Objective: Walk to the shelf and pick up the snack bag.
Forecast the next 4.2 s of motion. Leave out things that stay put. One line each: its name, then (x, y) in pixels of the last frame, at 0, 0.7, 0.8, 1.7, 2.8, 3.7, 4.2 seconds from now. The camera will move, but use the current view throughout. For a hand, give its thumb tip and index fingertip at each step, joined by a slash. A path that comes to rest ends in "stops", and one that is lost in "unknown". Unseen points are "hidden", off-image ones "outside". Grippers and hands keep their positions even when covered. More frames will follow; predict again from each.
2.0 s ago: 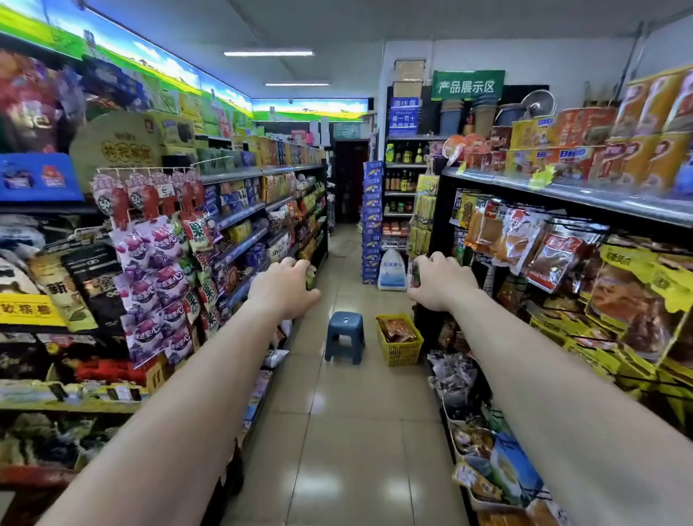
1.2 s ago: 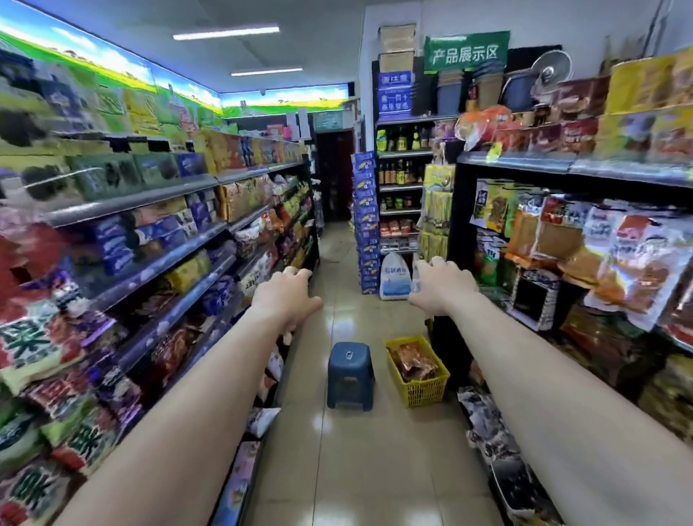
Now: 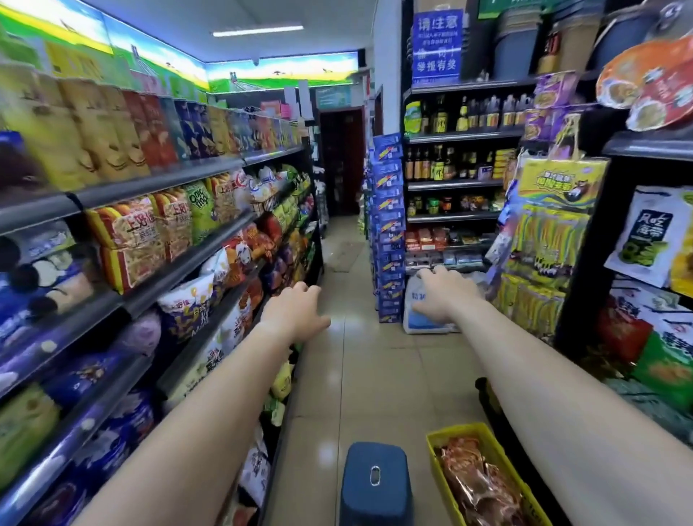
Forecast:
left hand: (328, 317)/(318, 288) (330, 244)/(326, 232) (332, 240)/(328, 229) (377, 208)/(372, 201) (446, 213)/(457, 207) (526, 289)/(545, 286) (533, 395)/(547, 395)
right hand: (415, 304)/(422, 281) (378, 239)/(386, 227) (376, 235)/(384, 224) (403, 199)/(409, 193) (462, 221)/(479, 217) (552, 305)/(584, 308) (553, 421)/(582, 430)

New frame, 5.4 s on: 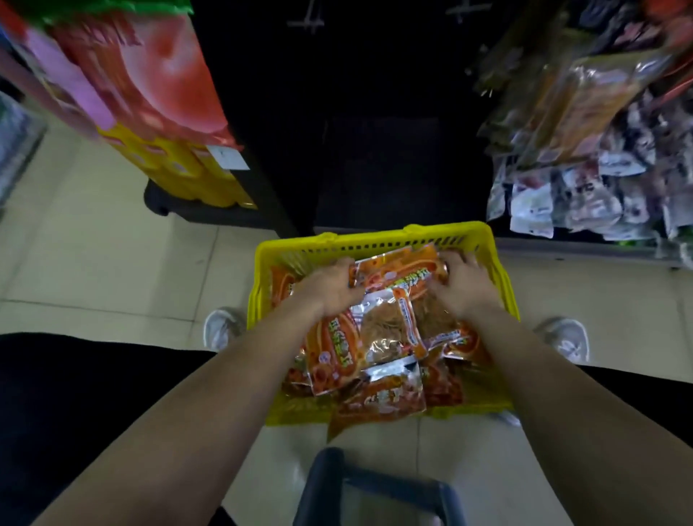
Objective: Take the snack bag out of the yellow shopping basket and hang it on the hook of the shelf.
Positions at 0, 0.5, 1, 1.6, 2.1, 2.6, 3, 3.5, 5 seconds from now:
orange snack bag: (406, 280) (409, 245) (391, 300) (381, 330) (376, 316) (380, 313) (391, 286) (423, 235) (406, 206)
orange snack bag: (363, 339) (363, 339) (334, 357) (318, 333) (320, 294) (341, 304) hidden hidden (400, 104)
left hand: (369, 290)/(354, 268) (368, 233)/(364, 234) (307, 303)/(302, 302) (316, 346)/(302, 326) (319, 286)/(305, 247) (344, 292)/(351, 269) (355, 255)/(356, 249) (369, 185)/(376, 168) (364, 157)/(358, 134)
right hand: (426, 279)/(440, 258) (428, 198)/(438, 211) (387, 247)/(399, 256) (351, 294)/(360, 293) (352, 263)/(366, 272) (369, 252)/(378, 249) (405, 238)/(423, 248) (484, 151)/(477, 151) (451, 137)/(474, 143)

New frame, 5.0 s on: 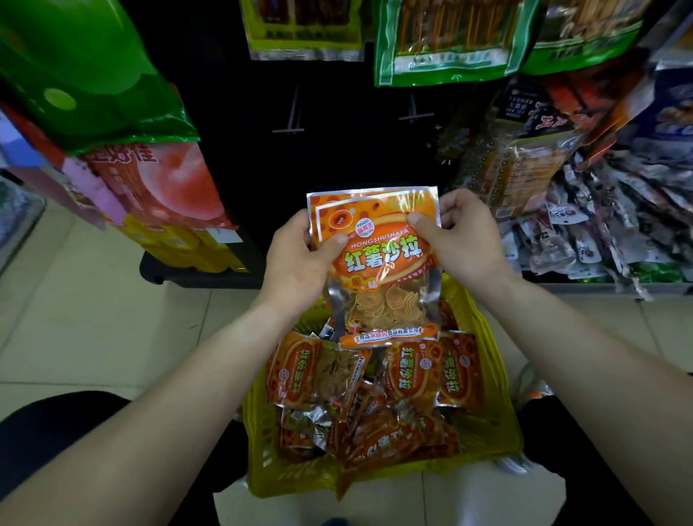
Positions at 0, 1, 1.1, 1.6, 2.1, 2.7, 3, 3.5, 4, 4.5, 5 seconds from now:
orange snack bag: (382, 272) (378, 256) (374, 245) (334, 197) (330, 171) (333, 160) stops
orange snack bag: (368, 197) (334, 226) (329, 206) (312, 166) (314, 148) (321, 126) stops
orange snack bag: (316, 373) (316, 373) (316, 373) (316, 373) (316, 373) (316, 373) (316, 373) (316, 373) (327, 380) (346, 389) (345, 391)
orange snack bag: (403, 372) (403, 372) (403, 372) (403, 372) (403, 372) (403, 372) (403, 372) (403, 372) (396, 359) (411, 358) (407, 356)
left hand: (344, 233)/(337, 214) (312, 281)/(303, 254) (315, 282)/(310, 257) (347, 242)/(341, 223) (341, 213)/(336, 183) (339, 214)/(335, 187) (332, 237)/(328, 210) (352, 358)/(344, 331) (353, 395)/(338, 353) (324, 386)/(305, 350) (317, 376)/(301, 348)
right hand: (415, 212)/(434, 216) (386, 221)/(385, 214) (380, 206)/(377, 197) (347, 171)/(336, 160) (340, 147)/(331, 132) (372, 201)/(371, 173) (383, 232)/(382, 205) (410, 345)/(408, 318) (403, 341)/(410, 325) (441, 354)/(437, 327) (433, 344)/(432, 324)

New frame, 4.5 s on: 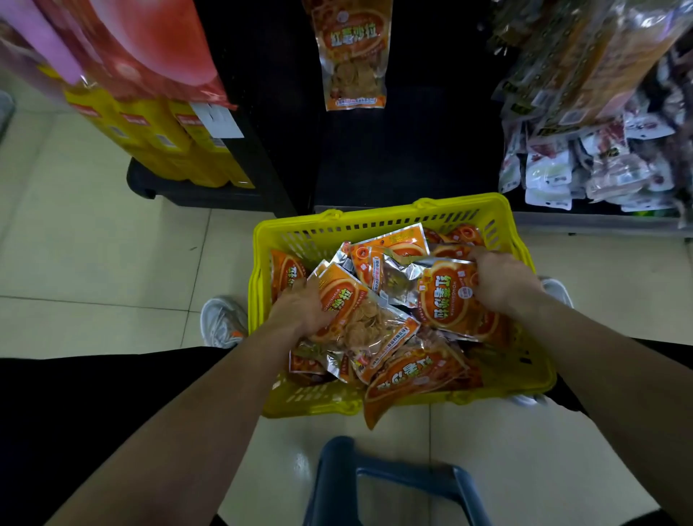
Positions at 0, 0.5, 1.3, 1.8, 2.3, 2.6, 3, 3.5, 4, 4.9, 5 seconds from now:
orange snack bag: (358, 319) (357, 320) (312, 241) (364, 192) (380, 121) (381, 111) hidden hidden hidden hidden hidden
orange snack bag: (430, 291) (426, 288) (461, 258) (408, 212) (406, 200) (398, 199) (390, 198) (375, 197) (395, 202) (366, 86) (355, 77)
left hand: (336, 314)/(315, 277) (329, 304)/(311, 273) (314, 200)/(316, 201) (361, 145)/(374, 152) (365, 144)/(354, 130) (353, 130)/(354, 119) (351, 122)/(361, 111) (358, 140)/(372, 135) (346, 174)/(343, 150) (368, 147)/(364, 114) (364, 137)/(359, 100)
right hand: (470, 286)/(467, 256) (462, 275)/(463, 252) (455, 193)/(440, 198) (415, 162)/(434, 159) (410, 110)/(442, 104) (408, 110)/(424, 93) (407, 105)/(436, 112) (383, 172)/(380, 150) (403, 163)/(406, 157) (376, 60)/(374, 44) (368, 53)/(362, 33)

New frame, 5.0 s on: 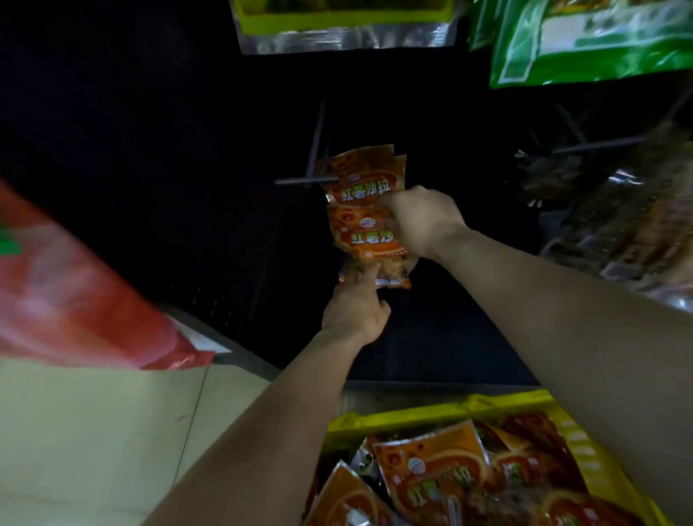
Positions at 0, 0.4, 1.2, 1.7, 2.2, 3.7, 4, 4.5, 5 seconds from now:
orange snack bag: (370, 244) (361, 225) (356, 226) (361, 234) (360, 259) stops
orange snack bag: (435, 472) (435, 472) (435, 472) (435, 472) (435, 472) (460, 516) (387, 515) outside outside
orange snack bag: outside outside outside outside outside outside (586, 523) outside outside
left hand: (385, 300)/(376, 259) (381, 282)/(369, 239) (366, 276)/(352, 229) (367, 301)/(362, 254) (364, 497)/(346, 424) (422, 505)/(412, 503) outside outside outside
right hand: (384, 219)/(375, 198) (391, 203)/(398, 172) (374, 255)/(393, 211) (423, 289)/(434, 242) (490, 481)/(482, 406) outside outside outside outside

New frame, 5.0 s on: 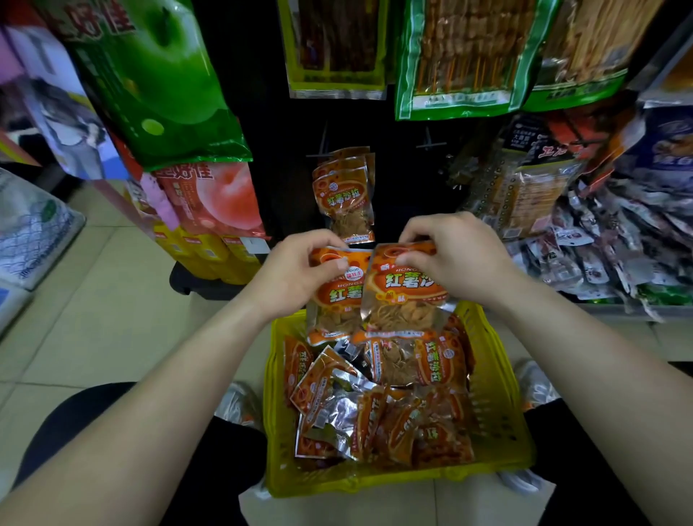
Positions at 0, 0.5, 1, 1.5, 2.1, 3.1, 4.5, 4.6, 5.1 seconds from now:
orange snack bag: (339, 293) (351, 276) (370, 226) (374, 223) hidden hidden (343, 180) stops
orange snack bag: (406, 292) (394, 292) (380, 276) (380, 281) (374, 287) (391, 243) (345, 214) (345, 214) (343, 221)
left hand: (349, 259)/(350, 257) (380, 253)/(373, 241) (348, 234)/(354, 215) (349, 227)/(359, 208) (352, 234)/(368, 221) (336, 290)/(336, 267) (352, 255)/(347, 224) (351, 257)/(350, 227) (336, 293)/(332, 268)
right hand: (392, 259)/(399, 248) (378, 260)/(412, 255) (402, 237)/(406, 233) (401, 237)/(411, 232) (408, 258)/(407, 255) (402, 214)/(399, 209) (384, 223)/(390, 193) (389, 231)/(393, 202) (402, 281)/(403, 251)

